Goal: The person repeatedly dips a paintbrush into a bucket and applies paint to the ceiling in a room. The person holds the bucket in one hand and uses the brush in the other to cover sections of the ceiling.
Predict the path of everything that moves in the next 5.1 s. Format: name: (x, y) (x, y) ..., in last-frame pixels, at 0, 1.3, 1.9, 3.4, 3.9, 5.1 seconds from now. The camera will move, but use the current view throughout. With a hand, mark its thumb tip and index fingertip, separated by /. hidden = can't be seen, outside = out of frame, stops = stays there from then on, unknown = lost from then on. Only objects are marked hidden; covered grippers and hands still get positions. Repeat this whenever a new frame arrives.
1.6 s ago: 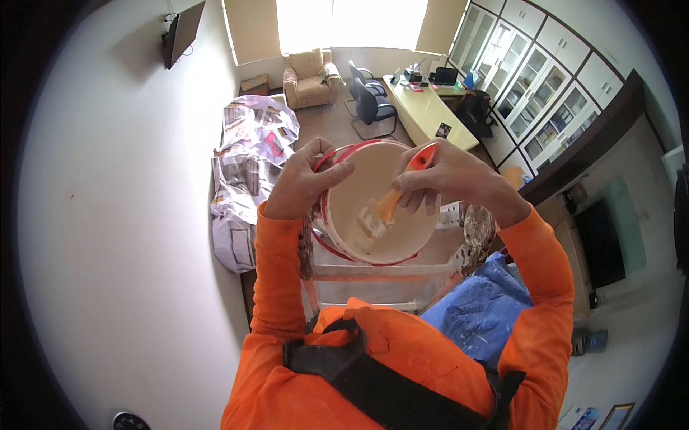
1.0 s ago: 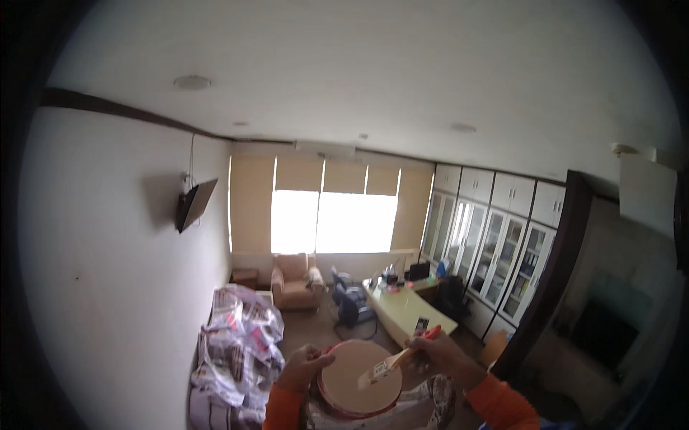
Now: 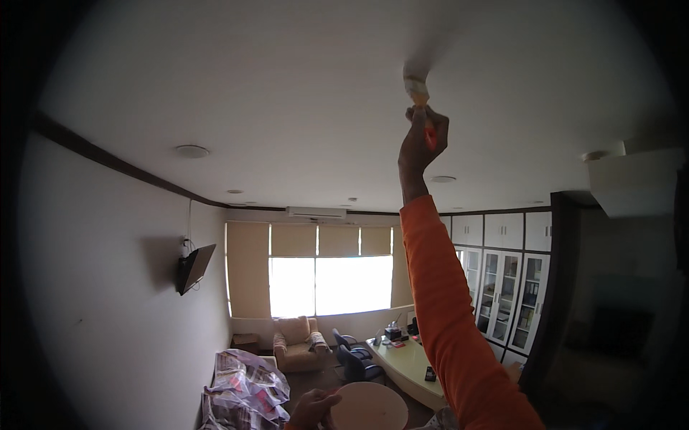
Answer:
paintbrush with orange handle: (422, 105) (465, 80) (460, 67) (556, 25) (486, 56) (532, 13)
right hand: (421, 108)/(423, 108) (464, 84)/(468, 88) (466, 63)/(467, 67) (560, 17)/(564, 22) (491, 50)/(492, 57) (534, 10)/(531, 20)

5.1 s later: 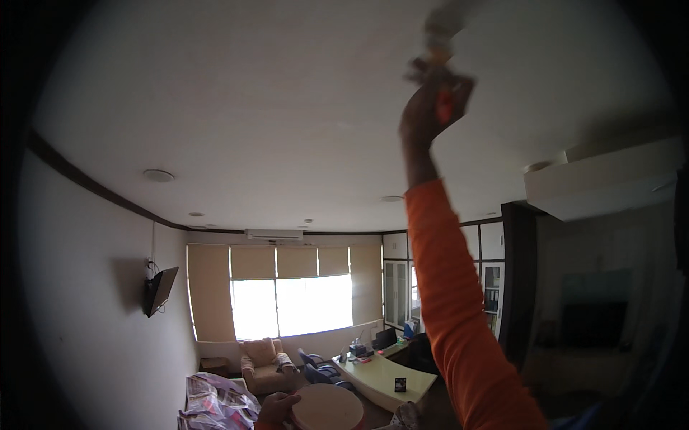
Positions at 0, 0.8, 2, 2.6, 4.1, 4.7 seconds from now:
paintbrush with orange handle: (440, 67) (460, 73) (325, 429) (327, 421) (316, 233) (337, 168)
red and white paint bucket: (326, 408) (330, 413) (321, 428) (324, 427) (322, 417) (317, 408)
left hand: (297, 395)/(297, 398) (301, 402)/(298, 405) (303, 411)/(298, 412) (303, 412)/(298, 412) (292, 406)/(289, 410) (293, 400)/(289, 405)
right hand: (442, 64)/(441, 72) (457, 68)/(462, 73) outside (328, 418)/(331, 420) (323, 247)/(321, 237) (333, 176)/(332, 169)

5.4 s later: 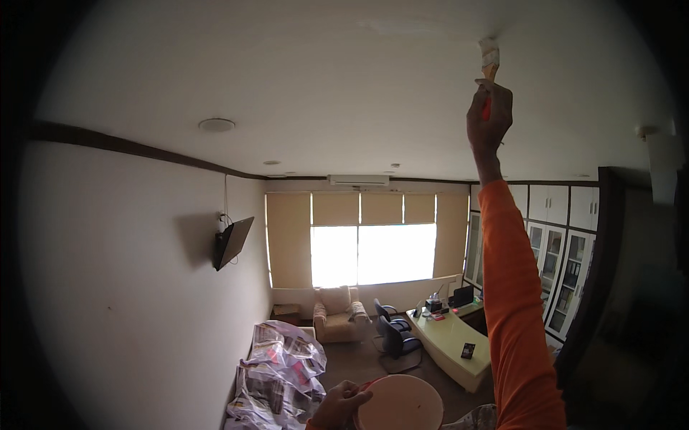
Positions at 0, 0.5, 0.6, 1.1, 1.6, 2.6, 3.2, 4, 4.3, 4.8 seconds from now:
paintbrush with orange handle: (489, 77) (313, 66) (352, 57) (333, 56) (502, 72) (521, 77) (478, 331) (404, 416) (413, 418) (462, 363)
red and white paint bucket: (398, 404) (398, 405) (397, 406) (400, 405) (400, 407) (398, 410) (400, 415) (402, 420) (403, 419) (405, 413)
right hand: (481, 87)/(478, 79) (309, 92)/(306, 82) (351, 81)/(345, 70) (317, 74)/(319, 65) (500, 89)/(497, 78) (522, 93)/(518, 84) (497, 316)/(490, 311) (404, 421)/(404, 414) (419, 413)/(418, 415) (484, 354)/(472, 354)

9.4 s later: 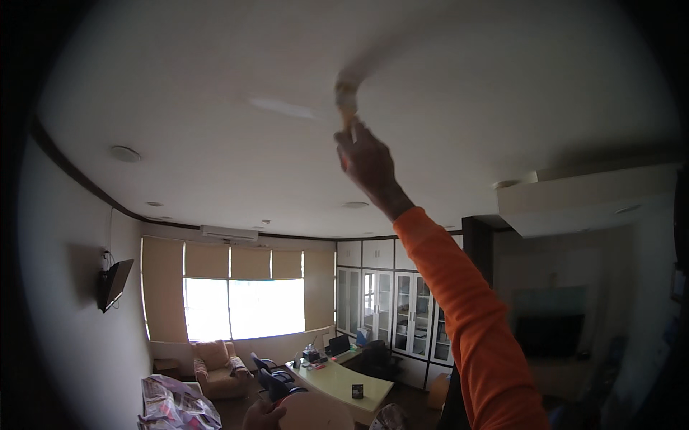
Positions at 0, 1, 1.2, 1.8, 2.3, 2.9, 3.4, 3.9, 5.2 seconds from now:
paintbrush with orange handle: (349, 120) (384, 303) (337, 389) outside (311, 429) (321, 421) (342, 392) (361, 338) (579, 29)
red and white paint bucket: (312, 413) (317, 422) (306, 426) (307, 425) (307, 425) (307, 423) (304, 418) (303, 424) (311, 401)
left hand: (284, 407)/(280, 408) (290, 405)/(283, 400) (282, 412)/(273, 409) (287, 408)/(278, 408) (286, 408)/(277, 408) (287, 406)/(277, 406) (278, 401)/(270, 404) (272, 410)/(262, 411) (278, 404)/(274, 406)
right hand: (343, 147)/(341, 137) (410, 312)/(405, 303) (351, 388)/(345, 382) outside outside/(309, 429) (329, 419)/(321, 420) (355, 374)/(347, 379) (381, 339)/(375, 338) (569, 32)/(570, 18)

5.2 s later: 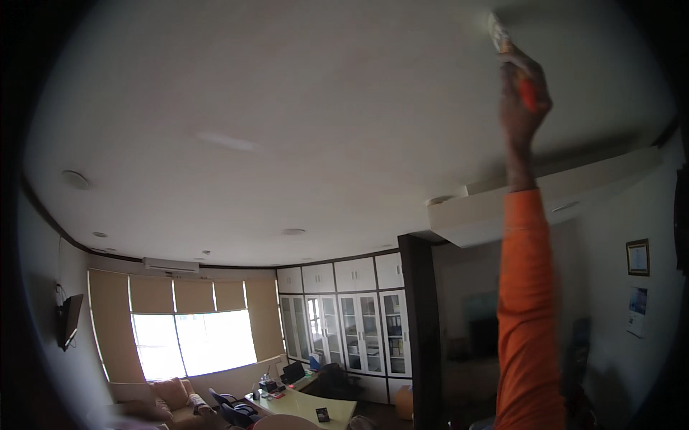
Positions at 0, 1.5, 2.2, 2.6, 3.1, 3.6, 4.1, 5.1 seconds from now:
paintbrush with orange handle: (512, 59) (412, 106) (334, 147) (483, 63) (367, 90) (350, 92) (470, 46) (287, 145)
right hand: (503, 63)/(506, 50) (409, 118)/(405, 110) (333, 165)/(326, 155) (475, 63)/(479, 50) (365, 99)/(367, 91) (346, 114)/(336, 104) (454, 45)/(463, 30) (288, 160)/(283, 155)

